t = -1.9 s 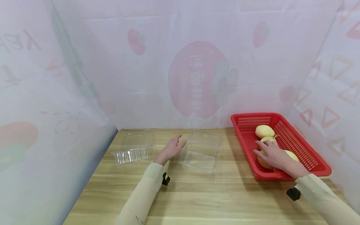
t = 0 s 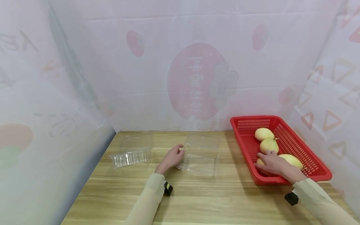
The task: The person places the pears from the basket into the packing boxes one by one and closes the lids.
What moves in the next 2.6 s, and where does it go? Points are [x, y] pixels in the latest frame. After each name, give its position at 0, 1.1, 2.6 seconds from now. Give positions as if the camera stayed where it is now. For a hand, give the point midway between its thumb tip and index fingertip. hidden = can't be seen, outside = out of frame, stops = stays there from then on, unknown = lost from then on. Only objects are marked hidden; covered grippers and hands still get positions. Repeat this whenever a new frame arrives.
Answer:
yellow pear: [264, 164] [264, 160] [253, 147]
right hand: [249, 161] [251, 156] [241, 142]

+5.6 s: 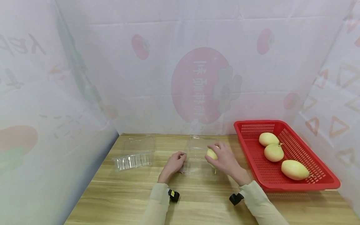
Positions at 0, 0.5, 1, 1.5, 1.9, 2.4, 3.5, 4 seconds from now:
yellow pear: [213, 156] [212, 158] [210, 160] stops
right hand: [202, 151] [200, 155] [197, 159] [197, 161] [198, 160] [201, 159] [217, 151] [225, 144]

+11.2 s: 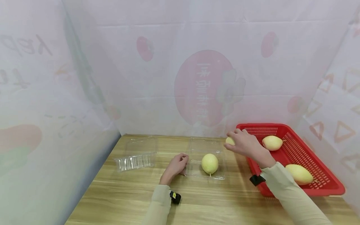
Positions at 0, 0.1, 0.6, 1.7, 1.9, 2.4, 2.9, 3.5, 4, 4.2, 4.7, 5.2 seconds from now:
yellow pear: [233, 143] [231, 144] [221, 148] [203, 153] [202, 153] [198, 155] [196, 154] [194, 156] [194, 158] [194, 158] [195, 163] [196, 164]
right hand: [221, 141] [219, 142] [210, 146] [193, 148] [191, 148] [188, 148] [186, 147] [185, 149] [186, 150] [186, 150] [187, 155] [188, 156]

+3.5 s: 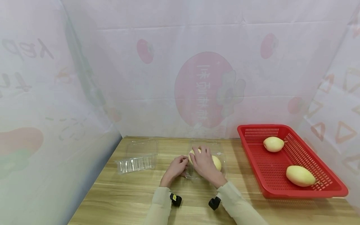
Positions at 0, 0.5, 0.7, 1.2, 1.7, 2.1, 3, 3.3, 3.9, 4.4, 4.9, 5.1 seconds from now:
yellow pear: [196, 157] [195, 159] [196, 160] [196, 165] stops
right hand: [186, 150] [187, 152] [187, 152] [188, 157] [189, 158] [195, 155] [210, 153] [215, 153] [219, 152] stops

